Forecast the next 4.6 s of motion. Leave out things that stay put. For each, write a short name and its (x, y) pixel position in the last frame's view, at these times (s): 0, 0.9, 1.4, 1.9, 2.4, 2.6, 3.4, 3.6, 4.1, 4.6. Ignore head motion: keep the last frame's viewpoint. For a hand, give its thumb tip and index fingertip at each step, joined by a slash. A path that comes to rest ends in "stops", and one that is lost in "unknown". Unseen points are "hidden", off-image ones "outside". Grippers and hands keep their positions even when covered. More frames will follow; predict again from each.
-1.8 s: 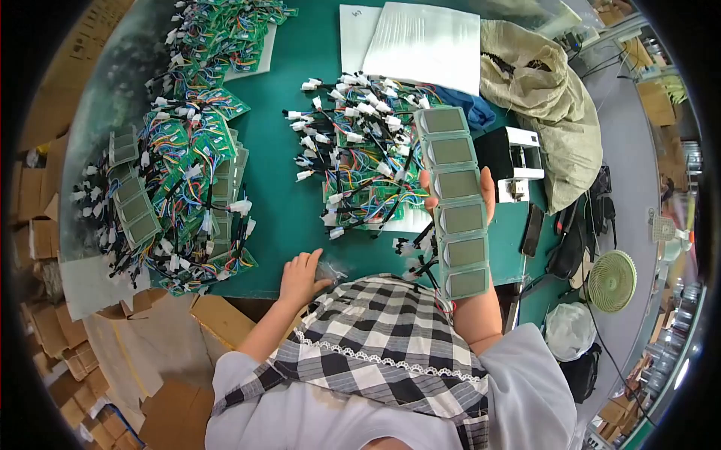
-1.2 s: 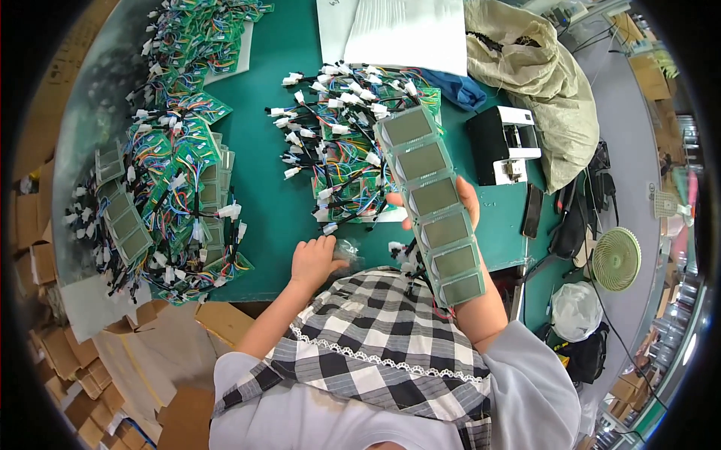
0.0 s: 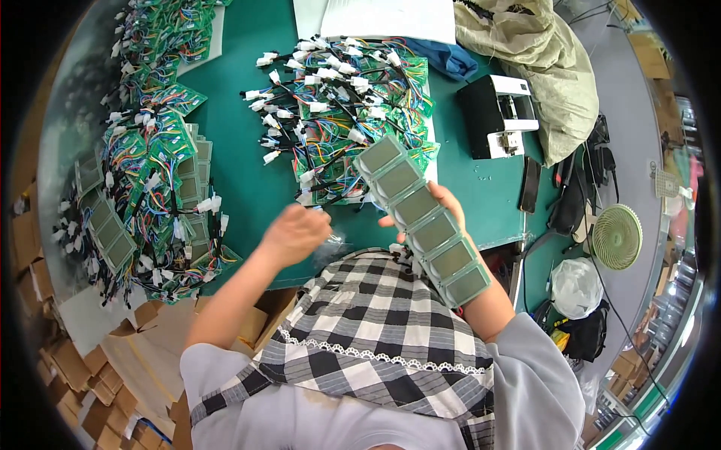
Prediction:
long green circuit board strip with six LCD screens: (422, 220) (397, 247) (384, 250) (414, 246) (431, 245) (433, 247) (447, 258) stops
left hand: (314, 235)/(315, 230) (355, 235)/(348, 213) (340, 234)/(335, 230) (373, 234)/(371, 227) (390, 236)/(387, 227) (390, 237)/(386, 229) (400, 247)/(394, 237) (398, 243)/(398, 237) (408, 253)/(401, 236) (403, 251)/(400, 243)
right hand: (433, 181)/(392, 181) (386, 205)/(354, 206) (376, 219)/(344, 204) (415, 213)/(379, 204) (432, 216)/(397, 221) (428, 216)/(395, 222) (437, 228)/(403, 224) (439, 226)/(403, 221) (445, 224)/(408, 222) (438, 230)/(404, 229)

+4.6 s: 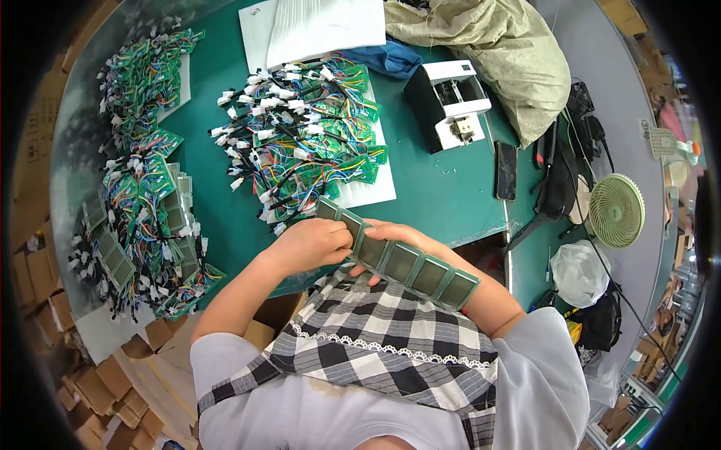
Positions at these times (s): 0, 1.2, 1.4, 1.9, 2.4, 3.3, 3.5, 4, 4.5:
long green circuit board strip with six LCD screens: (393, 258) (388, 254) (385, 246) (376, 236) (373, 236) (373, 221) (373, 218) (372, 190) (362, 199)
left hand: (346, 254)/(342, 246) (343, 249)/(334, 241) (303, 242)/(297, 241) (360, 249)/(349, 235) (335, 239)/(327, 238) (377, 251)/(367, 238) (333, 235)/(329, 230) (385, 264)/(376, 249) (385, 262)/(381, 244)
right hand: (368, 229)/(345, 233) (365, 225)/(339, 228) (374, 213)/(347, 222) (359, 202)/(335, 214) (361, 200)/(337, 213) (360, 188)/(340, 189) (365, 179)/(340, 187) (376, 147)/(339, 154) (355, 161)/(327, 167)

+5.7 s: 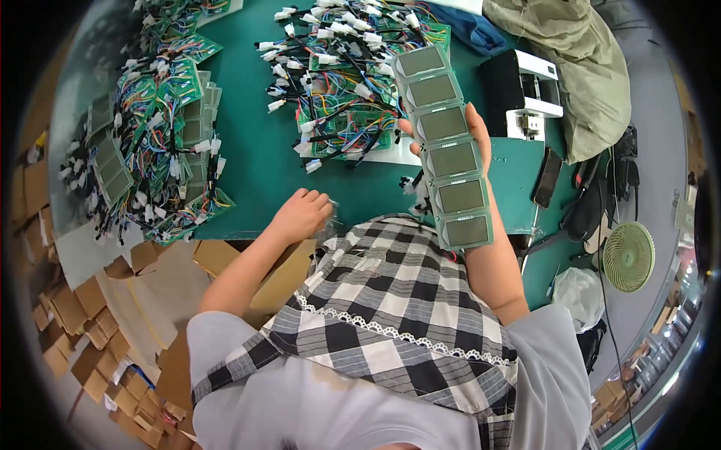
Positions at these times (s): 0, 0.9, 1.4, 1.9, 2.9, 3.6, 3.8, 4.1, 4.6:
long green circuit board strip with six LCD screens: (445, 146) (436, 133) (435, 137) (436, 132) (436, 138) (436, 140) (436, 146) (437, 146) (441, 142)
left hand: (322, 221)/(321, 211) (441, 245)/(434, 223) (438, 240)/(431, 223) (437, 227)/(431, 220) (435, 234)/(434, 224) (437, 240)/(435, 223) (439, 242)/(434, 228) (437, 241)/(433, 229) (440, 242)/(436, 224)
right hand: (472, 105)/(424, 93) (457, 92)/(413, 80) (452, 94)/(414, 84) (451, 92)/(413, 84) (446, 105)/(411, 99) (447, 110)/(409, 101) (445, 113)/(410, 103) (448, 115)/(412, 106) (452, 113)/(416, 103)

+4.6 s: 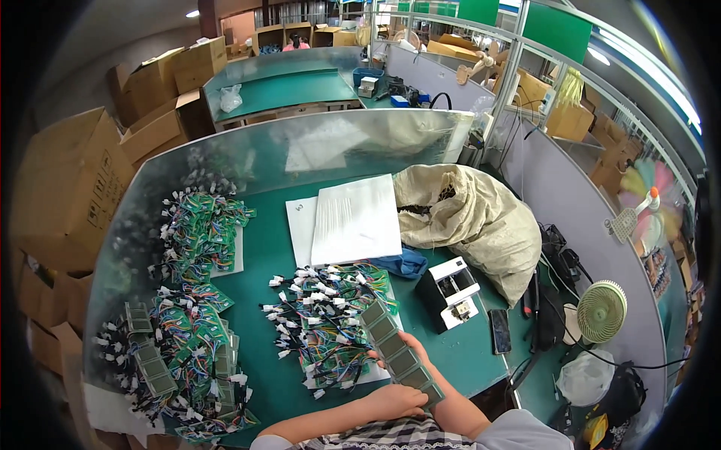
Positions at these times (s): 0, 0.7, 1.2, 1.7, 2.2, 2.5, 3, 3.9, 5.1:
long green circuit board strip with six LCD screens: (399, 354) (410, 321) (405, 324) (404, 326) (404, 329) (399, 329) (405, 321) (367, 397) (367, 413)
left hand: (423, 414)/(415, 404) (443, 380)/(426, 382) (433, 383)/(424, 382) (435, 382)/(424, 382) (439, 390)/(416, 386) (425, 385)/(412, 382) (338, 429)/(334, 426) (368, 390)/(374, 387) (361, 380)/(363, 384)
right hand: (400, 333)/(376, 335) (419, 297)/(394, 295) (411, 303)/(388, 302) (409, 305)/(386, 304) (407, 308)/(388, 305) (408, 302)/(386, 303) (414, 293)/(390, 290) (378, 351)/(375, 338) (382, 322)/(378, 307)

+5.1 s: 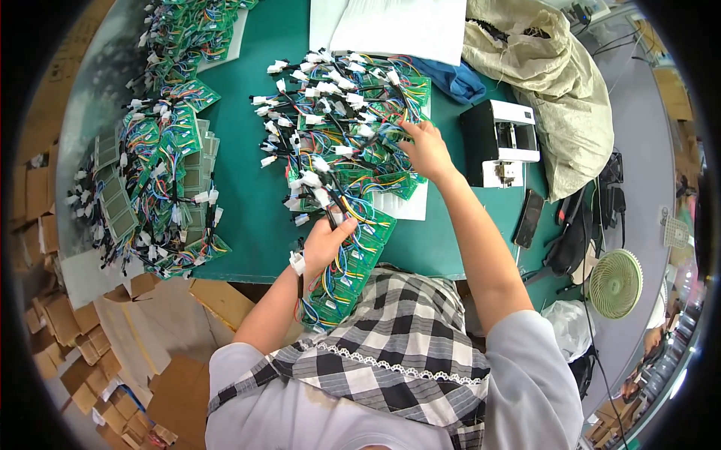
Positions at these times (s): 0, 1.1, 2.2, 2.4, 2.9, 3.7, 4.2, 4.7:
long green circuit board strip with six LCD screens: (349, 264) (358, 267) (333, 273) (348, 281) (327, 237) (310, 156) (297, 140) hidden
crumpled wad of clear plastic film: (300, 271) (300, 271) (300, 271) (300, 271) (300, 271) (300, 271) (300, 271) (319, 271)
left hand: (353, 217)/(355, 222) (340, 247)/(351, 258) (306, 266)/(315, 263) (332, 267)/(334, 272) (301, 228)/(316, 247) (281, 139)/(298, 146) (297, 143)/(289, 132) (333, 276)/(323, 265)
right hand: (401, 143)/(402, 123) (377, 236)/(377, 221) (398, 207)/(400, 194) (349, 262)/(353, 236) (317, 184)/(322, 166) (295, 114)/(295, 95) (326, 123)/(321, 96) (335, 185)/(321, 166)

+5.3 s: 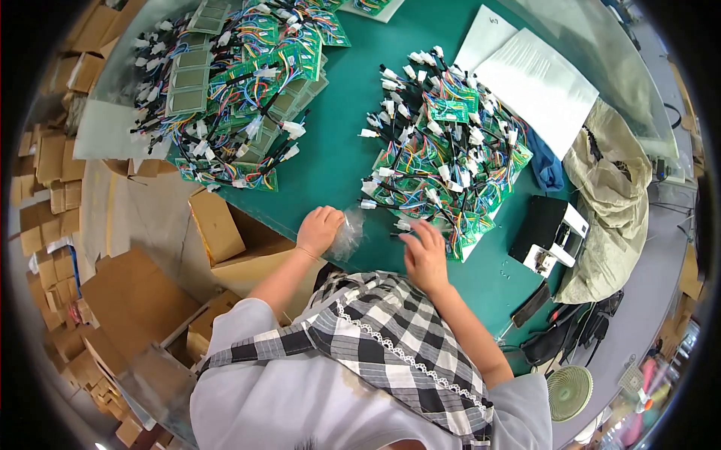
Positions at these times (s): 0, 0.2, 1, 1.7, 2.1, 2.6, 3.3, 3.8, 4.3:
short green circuit board strip with three LCD screens: (210, 16) (210, 16) (210, 19) (196, 10) hidden (490, 181) (451, 223) (437, 227) (456, 213)
left hand: (342, 220)/(339, 218) (342, 219)/(339, 217) (213, 39)/(192, 27) (197, 24)/(190, 1) unknown
right hand: (411, 248)/(404, 235) (398, 257)/(394, 248) (406, 259)/(405, 249) (407, 244)/(404, 241) (397, 251)/(396, 248) (522, 178)/(482, 143) (473, 197)/(429, 196) (457, 199)/(417, 200) (483, 192)/(444, 181)

